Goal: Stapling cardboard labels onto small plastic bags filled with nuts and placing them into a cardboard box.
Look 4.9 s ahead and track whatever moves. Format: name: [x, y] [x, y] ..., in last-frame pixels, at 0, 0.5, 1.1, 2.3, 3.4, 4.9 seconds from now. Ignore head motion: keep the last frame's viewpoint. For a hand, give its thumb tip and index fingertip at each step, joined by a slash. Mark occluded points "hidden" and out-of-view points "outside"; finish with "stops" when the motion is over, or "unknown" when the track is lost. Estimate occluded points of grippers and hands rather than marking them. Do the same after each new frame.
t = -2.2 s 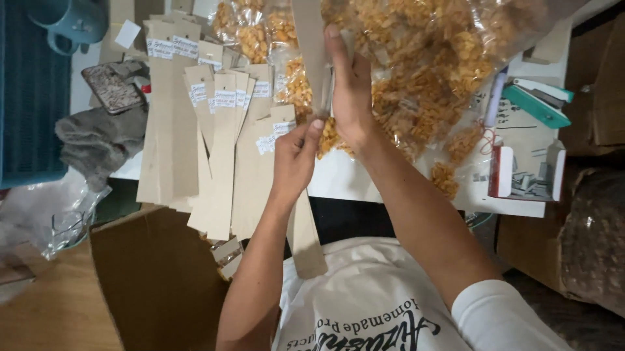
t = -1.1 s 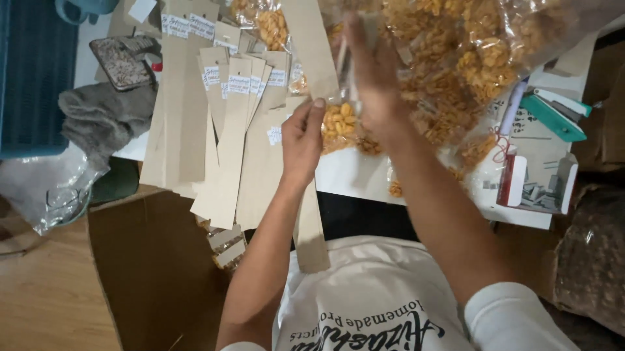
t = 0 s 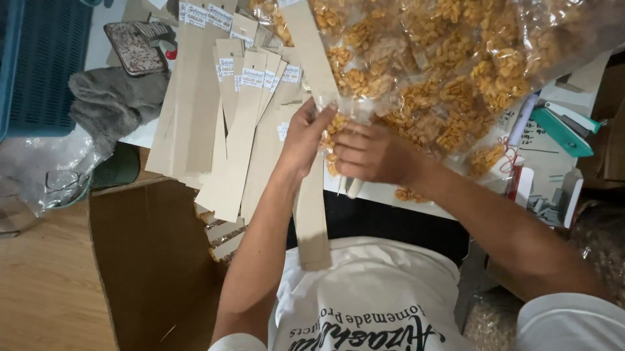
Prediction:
beige stapler: [353, 177] [358, 70] [382, 40] hidden [360, 74] [362, 140]
labelled cardboard strip with nut bags: [316, 68] [330, 62] [291, 65] [299, 67] [325, 70] [329, 77]
left hand: [336, 104]/[337, 97] [331, 110]/[313, 135] [310, 105]/[305, 125] [312, 102]/[313, 122] [317, 93]/[336, 99] [331, 90]/[336, 103]
right hand: [331, 166]/[341, 161] [353, 40]/[336, 58] [396, 51]/[386, 30] [403, 70]/[397, 43] [344, 95]/[354, 95] [356, 107]/[358, 112]

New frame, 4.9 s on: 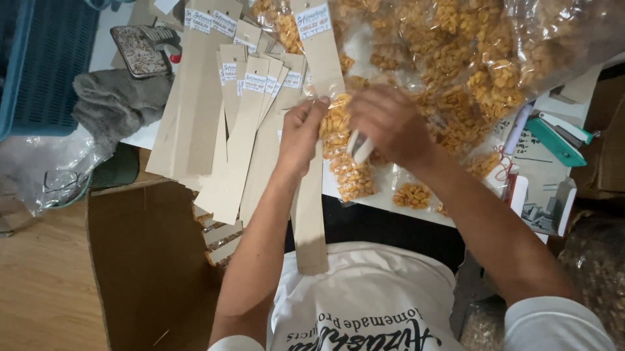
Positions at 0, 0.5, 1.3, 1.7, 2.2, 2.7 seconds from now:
beige stapler: [359, 144] [359, 58] [364, 61] [361, 49] [408, 45] [380, 90]
labelled cardboard strip with nut bags: [328, 83] [347, 97] [334, 93] [341, 103] [329, 113] [317, 116]
small bag of nuts: hidden hidden [335, 108] [347, 116] [331, 112] [318, 114]
left hand: [330, 96]/[335, 108] [342, 113]/[334, 137] [313, 86]/[332, 92] [334, 98]/[339, 110] [310, 88]/[305, 81] [293, 93]/[289, 88]
right hand: [354, 112]/[356, 118] [367, 22]/[352, 65] [346, 75]/[349, 69] [362, 4]/[347, 54] [391, 50]/[403, 35] [386, 94]/[383, 72]

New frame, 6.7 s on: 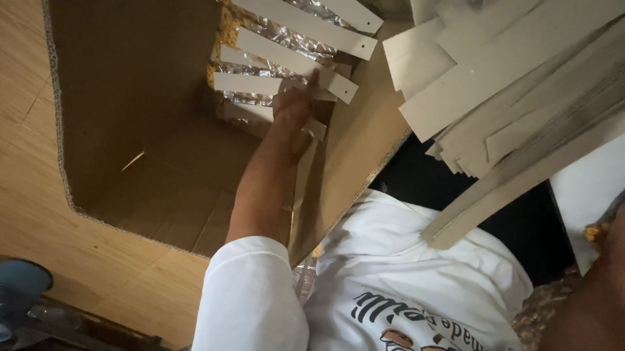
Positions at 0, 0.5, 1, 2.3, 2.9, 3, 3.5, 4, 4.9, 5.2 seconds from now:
beige stapler: hidden [563, 127] outside hidden [513, 134] [538, 123] [614, 98] [540, 63] [510, 83] [537, 64]
labelled cardboard strip: [527, 175] [527, 175] [527, 175] [326, 165] [387, 7] [392, 10] [396, 19] outside [384, 18] [396, 14]
small bag of nuts: hidden hidden hidden [405, 121] [419, 150] [430, 152] [453, 145] [447, 129] hidden hidden
small bag of nuts: hidden hidden hidden hidden hidden hidden hidden hidden [457, 132] [471, 126]
left hand: [311, 105]/[314, 75] [282, 169]/[279, 152] [286, 253]/[284, 250] [328, 239]/[321, 245] [421, 127]/[432, 142] [478, 115]/[460, 103] [500, 119]/[501, 102] [474, 115]/[449, 108] [425, 89]/[432, 93] [466, 101]/[446, 133]

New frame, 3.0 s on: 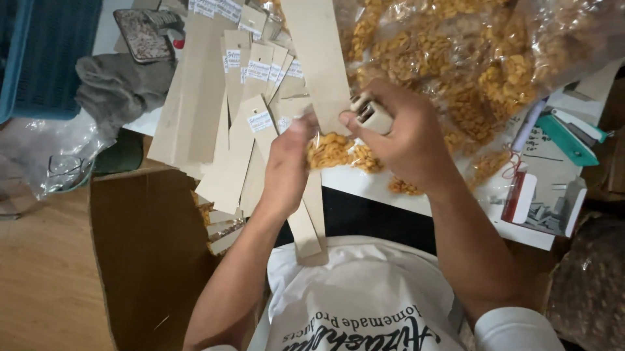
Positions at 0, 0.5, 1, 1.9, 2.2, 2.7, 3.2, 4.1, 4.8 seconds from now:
beige stapler: [372, 114] [395, 89] [356, 74] [376, 88] [377, 72] [369, 104] [373, 82] [398, 62] [352, 51]
labelled cardboard strip: [316, 49] [320, 53] [332, 30] [327, 51] [336, 45] [314, 51] [331, 49] [300, 45] [318, 44]
small bag of nuts: [330, 148] [337, 140] [338, 129] hidden hidden hidden hidden hidden hidden
small bag of nuts: hidden hidden hidden [347, 131] [346, 124] [339, 148] hidden hidden hidden
left hand: [310, 115]/[338, 109] [329, 116]/[341, 104] [328, 115]/[312, 114] [311, 103]/[334, 105] [330, 107]/[332, 132] [315, 131]/[321, 141] [315, 98]/[335, 103] [314, 101]/[303, 96] [322, 97]/[321, 127]
right hand: [339, 119]/[353, 111] [354, 101]/[368, 69] [377, 25]/[346, 6] [353, 97]/[353, 80] [351, 83]/[357, 89] [349, 114]/[363, 91] [353, 95]/[352, 68] [410, 58]/[412, 44] [348, 19]/[337, 50]

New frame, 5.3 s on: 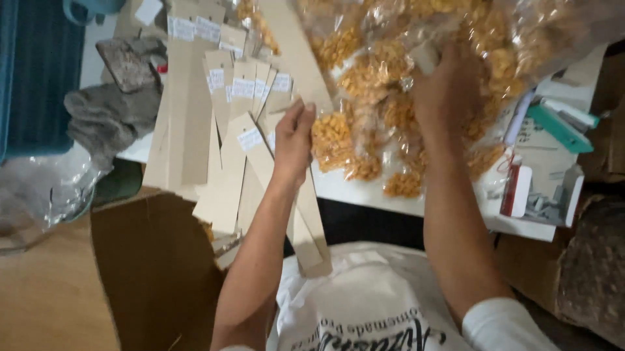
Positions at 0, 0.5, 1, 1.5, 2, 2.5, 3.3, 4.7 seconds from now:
beige stapler: [425, 57] [348, 72] [352, 82] [357, 85] [329, 63] [427, 57] [328, 52] [316, 35]
labelled cardboard strip: [298, 59] [316, 68] [328, 76] [298, 77] [301, 77] [285, 70] [308, 77] [310, 84]
small bag of nuts: hidden [333, 123] [340, 140] [320, 134] hidden hidden hidden hidden
small bag of nuts: hidden hidden hidden [352, 126] [324, 128] [318, 121] hidden hidden
left hand: [311, 106]/[302, 99] [319, 109]/[318, 101] [328, 130]/[339, 128] [298, 112]/[295, 104] [303, 111]/[306, 139] [295, 101]/[310, 104] [308, 100]/[303, 129] [306, 100]/[313, 86]
right hand: [415, 66]/[439, 44] [330, 91]/[345, 78] [348, 46]/[331, 73] [340, 105]/[346, 108] [329, 28]/[359, 8] [417, 62]/[430, 60] [325, 10]/[306, 34] outside/[287, 9]

